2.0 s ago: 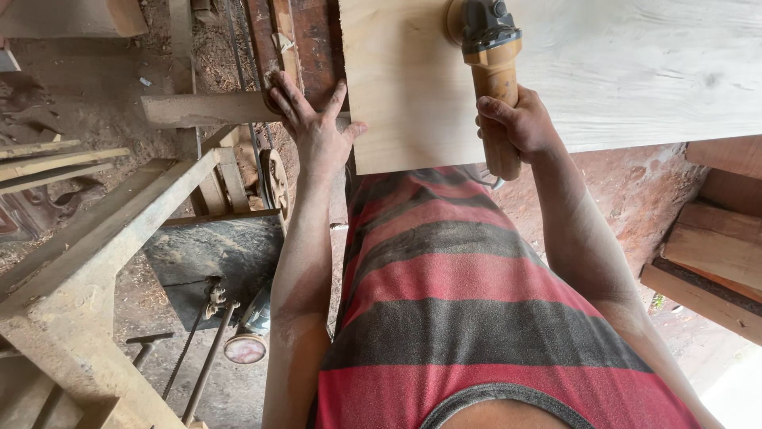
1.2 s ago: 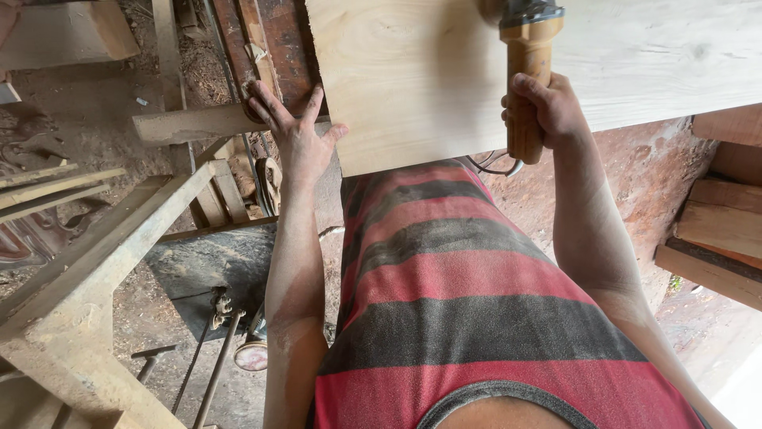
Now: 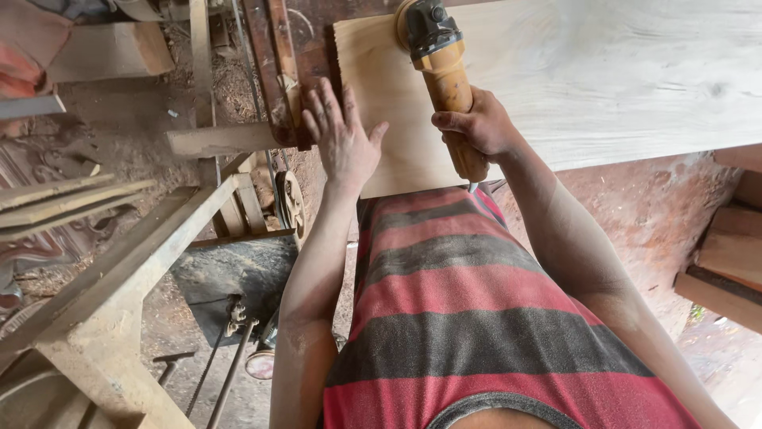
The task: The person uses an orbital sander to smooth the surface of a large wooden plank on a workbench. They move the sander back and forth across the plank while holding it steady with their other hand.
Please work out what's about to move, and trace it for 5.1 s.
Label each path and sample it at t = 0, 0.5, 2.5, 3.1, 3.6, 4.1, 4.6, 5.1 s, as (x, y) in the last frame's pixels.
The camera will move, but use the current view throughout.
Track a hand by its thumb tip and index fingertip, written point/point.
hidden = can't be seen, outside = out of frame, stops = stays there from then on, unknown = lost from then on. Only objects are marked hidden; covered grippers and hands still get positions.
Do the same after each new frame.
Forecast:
yellow and black handheld power sander: (446, 83) (509, 62) (455, 122) (499, 122) (589, 111) (489, 115) (414, 87) (401, 76)
left hand: (385, 124)/(342, 84) (437, 64)/(390, 15) (299, 51)/(298, 56) (350, 56)/(320, 20) (459, 114)/(436, 58) (377, 113)/(317, 75) (382, 149)/(319, 110) (380, 152)/(349, 110)
right hand: (434, 117)/(441, 107) (491, 94)/(495, 89) (447, 158)/(450, 141) (488, 152)/(491, 137) (571, 132)/(564, 132) (481, 149)/(481, 137) (409, 119)/(416, 109) (398, 113)/(406, 103)

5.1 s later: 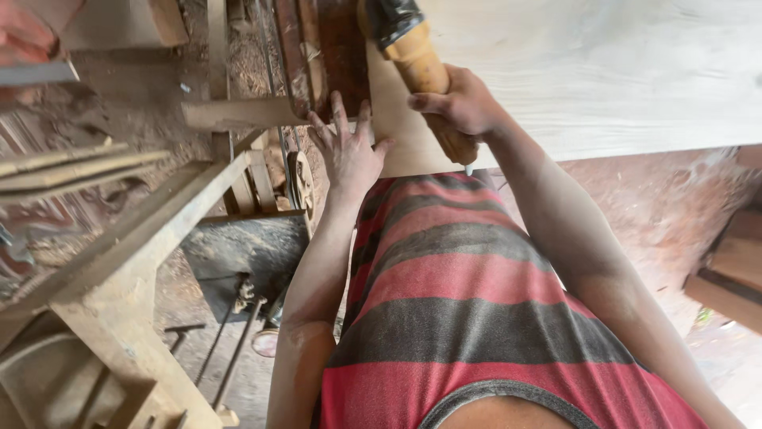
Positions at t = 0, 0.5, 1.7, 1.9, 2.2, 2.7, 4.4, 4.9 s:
yellow and black handheld power sander: (419, 66) (523, 54) (557, 105) (606, 106) (621, 112) (669, 120) (542, 132) (457, 147)
left hand: (393, 144)/(362, 102) (439, 100)/(407, 43) (468, 45)/outside (465, 42)/outside (456, 60)/(417, 20) (413, 44)/(373, 4) (370, 62)/(353, 40) (310, 81)/(308, 68)
right hand: (416, 103)/(422, 93) (507, 78)/(507, 77) (546, 132)/(546, 125) (588, 124)/(581, 123) (607, 122)/(601, 123) (653, 127)/(638, 129) (529, 157)/(526, 144) (463, 183)/(457, 159)

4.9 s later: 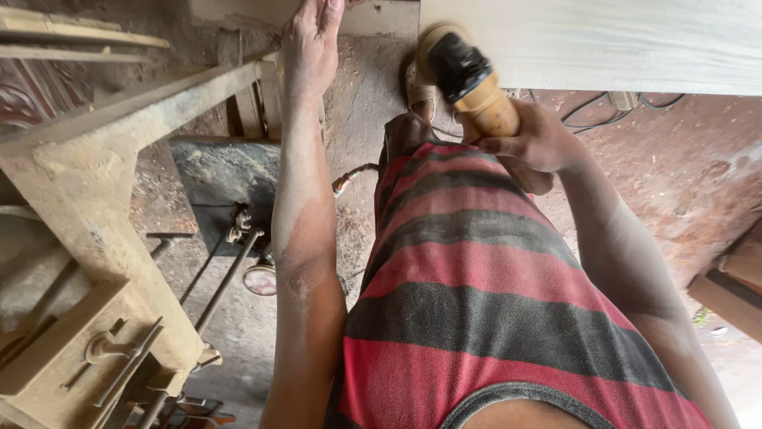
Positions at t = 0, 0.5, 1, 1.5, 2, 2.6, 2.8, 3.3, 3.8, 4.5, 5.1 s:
yellow and black handheld power sander: (486, 107) (468, 114) (469, 91) (620, 93) (728, 132) outside outside (704, 96) outside outside (669, 104)
left hand: (332, 1)/outside (330, 5)/outside (334, 16)/outside (509, 73)/(494, 8) (594, 62)/(594, 0) outside outside outside outside outside outside
right hand: (483, 149)/(484, 122) (468, 159)/(473, 129) (462, 132)/(460, 107) (597, 120)/(597, 109) (706, 148)/(693, 147) outside outside (679, 125)/(677, 116) (745, 132)/(737, 128) outside (651, 135)/(649, 124)

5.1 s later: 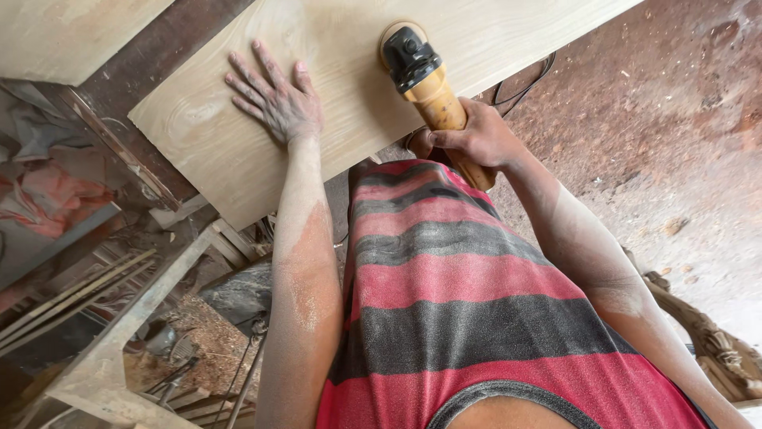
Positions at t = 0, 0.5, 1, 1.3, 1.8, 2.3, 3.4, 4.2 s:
yellow and black handheld power sander: (435, 101) (513, 61) (447, 81) (505, 51) (577, 18) (507, 89) (471, 144) (393, 161)
left hand: (299, 63)/(252, 42) (301, 64)/(256, 41) (300, 57)/(253, 37) (301, 59)/(253, 38) (301, 62)/(256, 41) (300, 62)/(256, 41) (282, 72)/(244, 44) (264, 110)/(216, 91)
right hand: (431, 139)/(442, 120) (495, 86)/(500, 81) (440, 118)/(448, 99) (492, 82)/(497, 72) (558, 41)/(561, 37) (496, 127)/(500, 115) (467, 177)/(469, 152) (398, 195)/(403, 170)

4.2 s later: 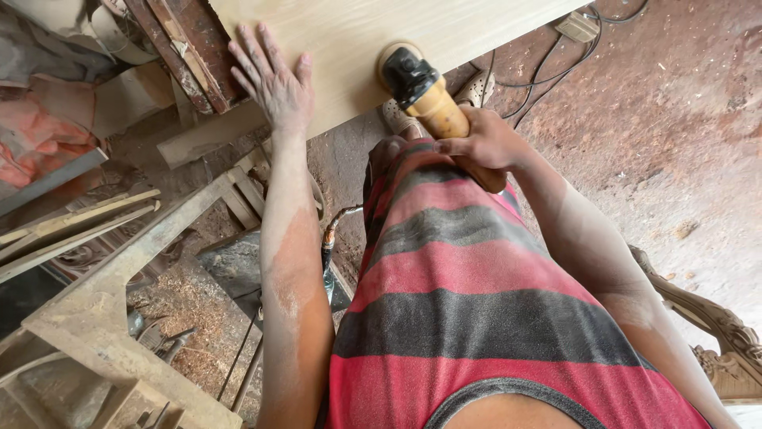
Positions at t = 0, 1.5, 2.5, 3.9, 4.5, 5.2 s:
yellow and black handheld power sander: (439, 114) (546, 61) (361, 134) (503, 74) (536, 52) (549, 3)
left hand: (305, 51)/(259, 24) (304, 65)/(261, 42) (231, 141)/(219, 128) (305, 113)/(305, 117) (384, 70)/(339, 35) outside
right hand: (441, 149)/(446, 127) (530, 87)/(530, 87) (372, 169)/(372, 147) (491, 108)/(496, 102) (521, 85)/(523, 75) (541, 37)/(539, 26)

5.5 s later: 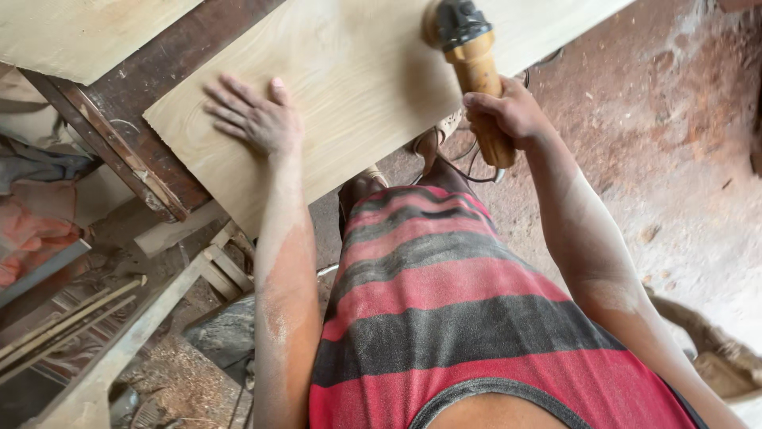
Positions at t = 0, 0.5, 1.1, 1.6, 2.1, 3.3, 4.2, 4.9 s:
yellow and black handheld power sander: (477, 74) (469, 43) outside (509, 34) outside (469, 10) outside outside
left hand: (273, 77)/(218, 77) (297, 47)/(241, 39) (294, 59)/(242, 52) stops
right hand: (469, 100)/(471, 94) (458, 70)/(462, 65) outside (502, 64)/(506, 52) (576, 6)/(574, 8) (466, 43)/(467, 36) outside outside

